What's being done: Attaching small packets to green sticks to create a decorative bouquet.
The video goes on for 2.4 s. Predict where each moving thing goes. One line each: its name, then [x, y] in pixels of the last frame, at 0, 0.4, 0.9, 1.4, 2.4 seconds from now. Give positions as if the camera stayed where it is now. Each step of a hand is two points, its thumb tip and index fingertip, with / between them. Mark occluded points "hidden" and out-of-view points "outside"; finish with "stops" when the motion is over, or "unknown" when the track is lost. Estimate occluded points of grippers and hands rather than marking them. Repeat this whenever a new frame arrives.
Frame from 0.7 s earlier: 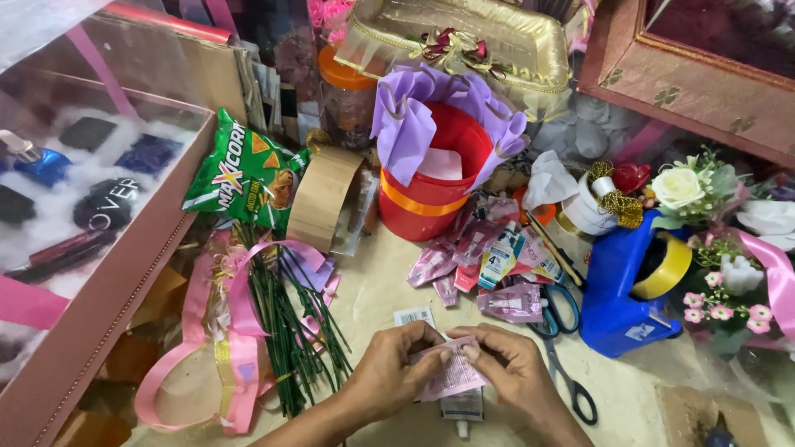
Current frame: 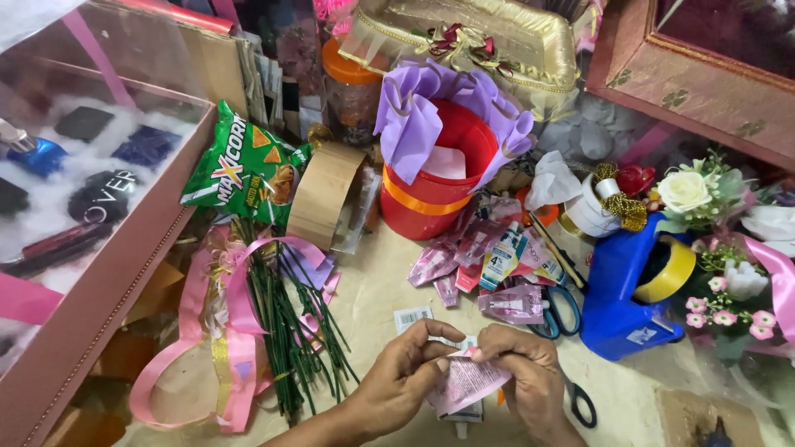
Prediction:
small pink sachet: [467, 380] [460, 384] [456, 374] [460, 377] [448, 371]
left hand: [446, 359]/[462, 338] [457, 361]/[462, 366] [454, 352]/[458, 360] [454, 356]/[468, 359] [445, 340]/[450, 338]
right hand: [486, 355]/[476, 360] [481, 359]/[461, 359] [472, 341]/[473, 355] [478, 336]/[481, 360] [458, 341]/[451, 359]

